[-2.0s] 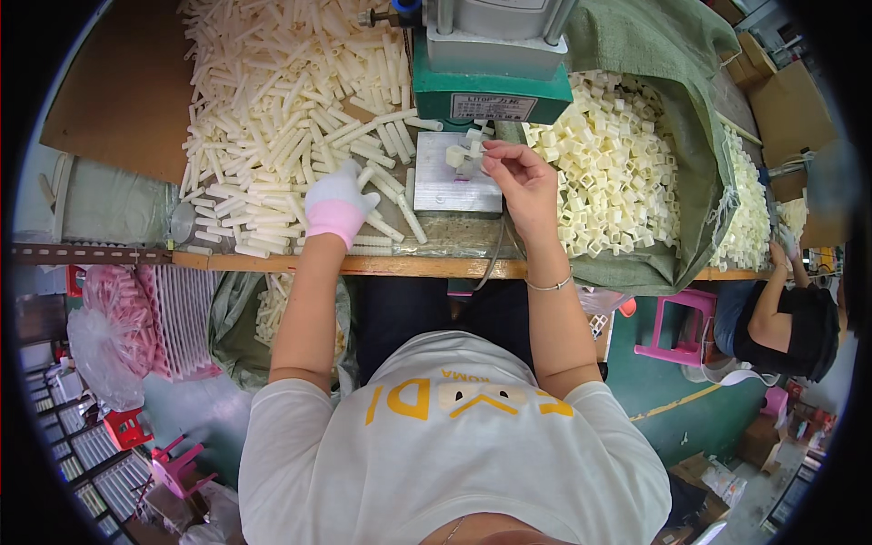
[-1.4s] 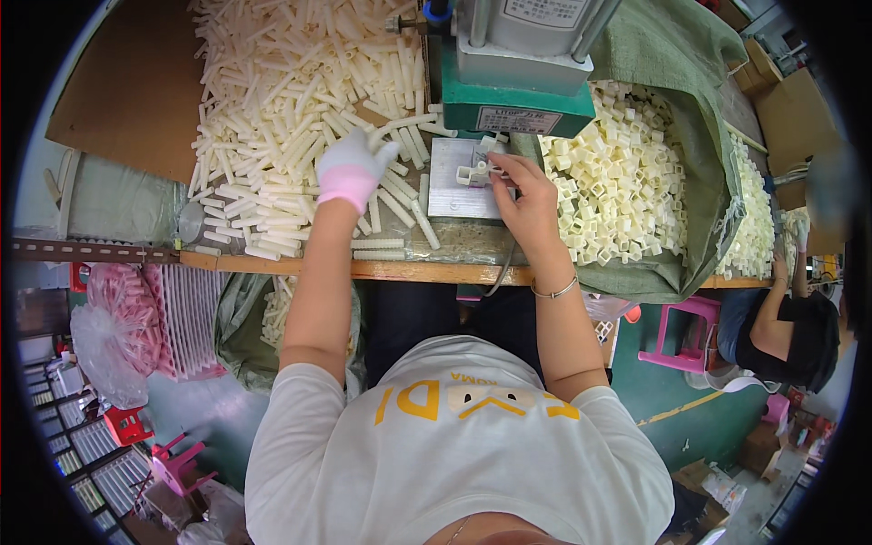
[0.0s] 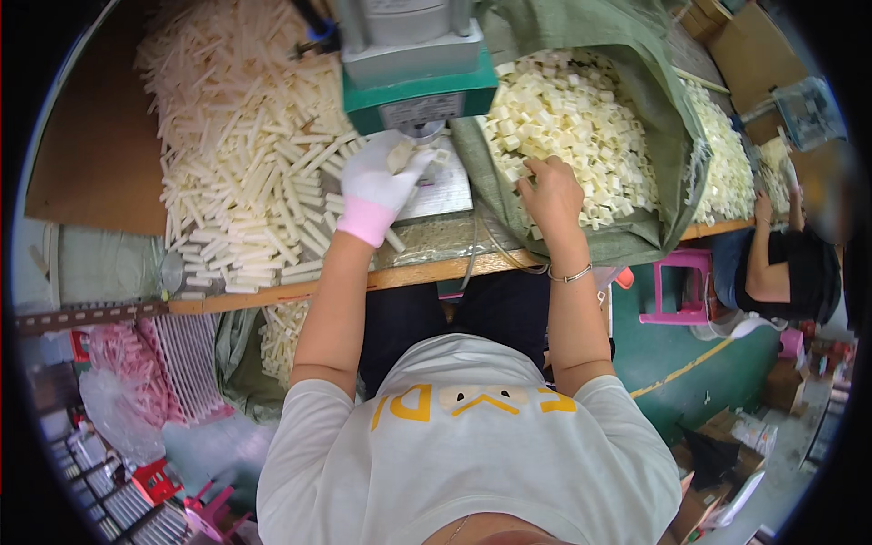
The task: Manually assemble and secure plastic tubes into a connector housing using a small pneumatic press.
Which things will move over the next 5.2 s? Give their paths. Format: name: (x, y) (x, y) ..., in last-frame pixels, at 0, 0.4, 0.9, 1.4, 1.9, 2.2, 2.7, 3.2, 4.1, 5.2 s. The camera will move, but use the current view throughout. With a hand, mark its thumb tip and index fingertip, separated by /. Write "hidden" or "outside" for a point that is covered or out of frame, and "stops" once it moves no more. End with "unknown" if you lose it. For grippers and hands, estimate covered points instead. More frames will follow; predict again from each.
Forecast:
white plastic connector housing: (435, 158) (307, 189) (346, 190) (389, 193) hidden hidden hidden hidden hidden hidden
white plastic connector housing: hidden (550, 161) (440, 153) (432, 153) (432, 161) (438, 161) hidden hidden hidden hidden
white plastic connector housing: hidden hidden hidden hidden hidden hidden hidden hidden (512, 164) (437, 160)
bunch of white plastic tubes: (401, 155) (269, 154) (319, 151) (374, 151) (405, 151) (410, 162) hidden hidden hidden hidden
bunch of white plastic tubes: hidden hidden hidden hidden hidden hidden hidden hidden (334, 202) (417, 142)
left hand: (430, 153)/(414, 147) (289, 149)/(294, 143) (362, 165)/(356, 154) (401, 151)/(398, 151) (429, 151)/(424, 146) (430, 157)/(420, 154) (288, 349)/(273, 344) (303, 216)/(300, 208) (355, 220)/(352, 203) (423, 157)/(418, 147)
right hand: (526, 182)/(533, 170) (546, 164)/(552, 154) (460, 164)/(464, 146) (448, 167)/(446, 151) (448, 175)/(446, 154) (551, 171)/(552, 162) (533, 180)/(545, 177) (540, 175)/(552, 174) (525, 163)/(527, 160) (439, 166)/(442, 154)

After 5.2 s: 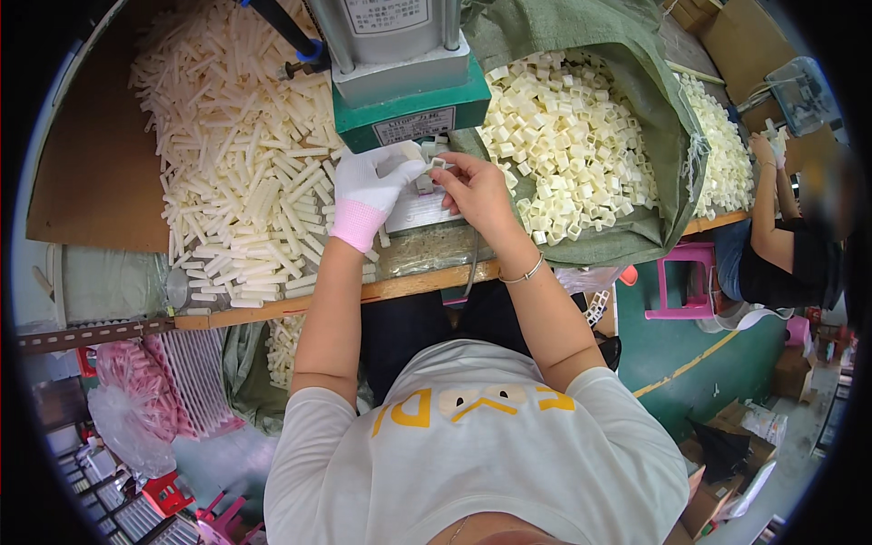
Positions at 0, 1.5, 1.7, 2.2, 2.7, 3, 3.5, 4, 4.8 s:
white plastic connector housing: hidden (500, 145) (437, 159) (431, 171) (432, 167) (419, 173) hidden hidden hidden
white plastic connector housing: hidden hidden hidden hidden hidden (531, 180) (447, 162) (423, 175) (431, 174)
bunch of white plastic tubes: (410, 153) hidden (320, 220) (387, 163) (396, 169) (368, 169) (267, 234) (329, 217) (390, 169)
left hand: (417, 167)/(412, 157) (341, 239)/(323, 240) (341, 237)/(332, 236) (416, 161)/(408, 160) (428, 167)/(408, 164) (388, 163)/(381, 162) (288, 230)/(283, 224) (339, 232)/(330, 220) (413, 172)/(402, 164)
right hand: (434, 176)/(436, 163) (508, 163)/(515, 145) (456, 175)/(458, 157) (440, 182)/(443, 164) (530, 174)/(536, 160) (534, 191)/(542, 178) (470, 171)/(471, 152) (444, 183)/(444, 165) (446, 185)/(446, 168)

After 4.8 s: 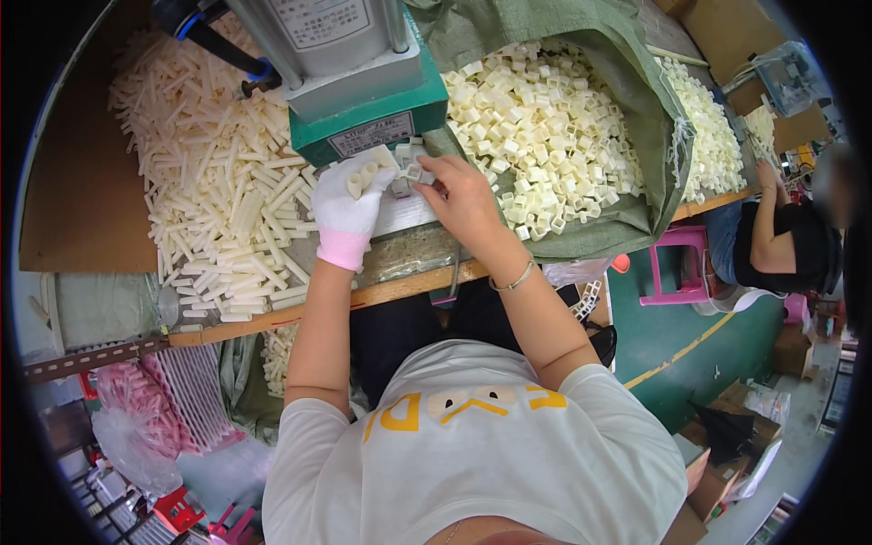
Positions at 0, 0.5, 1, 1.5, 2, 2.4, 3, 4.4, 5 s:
white plastic connector housing: hidden (514, 149) (443, 158) (404, 176) (408, 173) (408, 170) (405, 173) hidden hidden
bunch of white plastic tubes: (368, 173) (371, 171) (292, 238) (306, 210) (361, 169) (373, 168) (381, 170) hidden hidden
left hand: (392, 174)/(380, 167) (389, 171)/(383, 167) (303, 238)/(300, 216) (334, 211)/(326, 201) (392, 170)/(386, 159) (401, 170)/(383, 159) (397, 171)/(380, 161) (264, 348)/(253, 342) (321, 218)/(314, 207)
right hand: (426, 186)/(425, 168) (508, 155)/(520, 141) (462, 167)/(464, 144) (424, 182)/(425, 162) (420, 183)/(417, 165) (419, 184)/(416, 165) (417, 182)/(413, 164) (497, 173)/(508, 171) (461, 164)/(465, 149)

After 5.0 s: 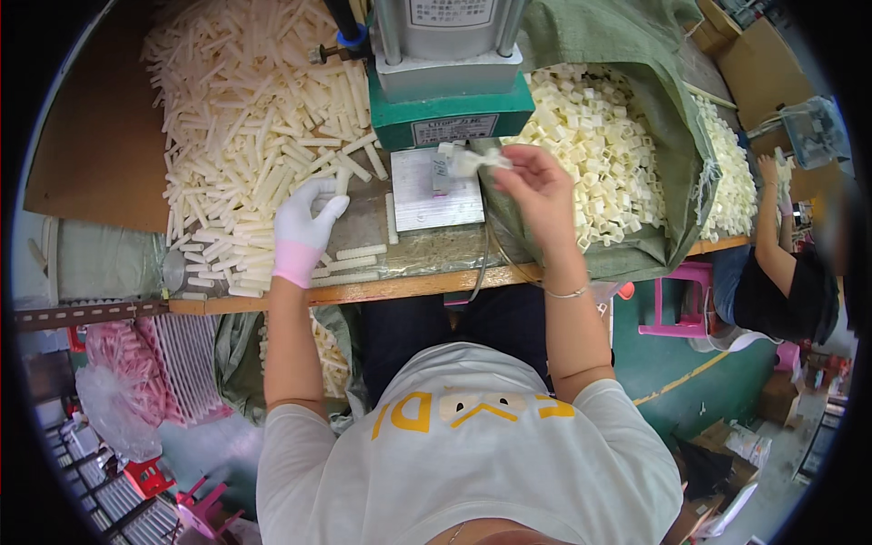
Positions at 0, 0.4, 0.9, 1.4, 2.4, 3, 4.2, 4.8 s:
white plastic connector housing: (476, 161) (443, 172) (444, 173) (443, 173) hidden hidden hidden hidden
white plastic connector housing: hidden hidden hidden hidden (558, 179) (446, 168) (445, 171) hidden
bunch of white plastic tubes: (341, 183) (431, 156) (433, 154) (414, 172) (317, 121) (328, 135) (408, 172) (300, 125)
left hand: (347, 207)/(340, 195) (431, 167)/(420, 156) (435, 172)/(421, 157) (441, 175)/(425, 163) (326, 126)/(323, 122) (334, 151)/(316, 145) (438, 174)/(423, 166) (321, 116)/(319, 116)
right hand: (498, 171)/(502, 157) (453, 181)/(452, 167) (454, 184)/(452, 170) (541, 196)/(539, 187) (559, 192)/(563, 177) (472, 162)/(469, 158) (536, 183)/(545, 183) (564, 168)/(575, 172)

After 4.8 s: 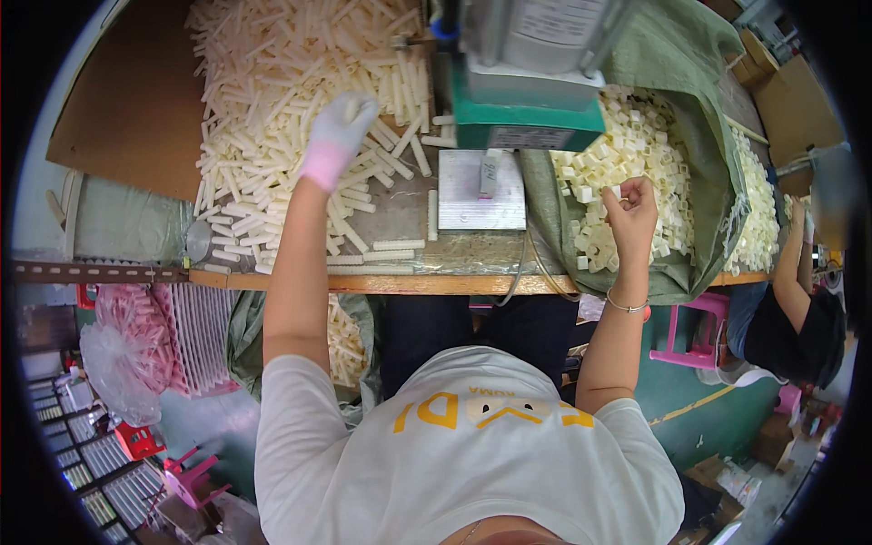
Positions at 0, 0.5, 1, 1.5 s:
white plastic connector housing: (614, 193) (506, 185) (510, 179) (492, 256)
bunch of white plastic tubes: (353, 109) (366, 137) (382, 171) (389, 187)
left hand: (376, 104)/(373, 103) (418, 99)/(403, 88) (410, 181)/(405, 164) (416, 195)/(410, 185)
right hand: (606, 188)/(616, 193) (528, 170)/(525, 169) (514, 198)/(517, 170) (504, 217)/(533, 194)

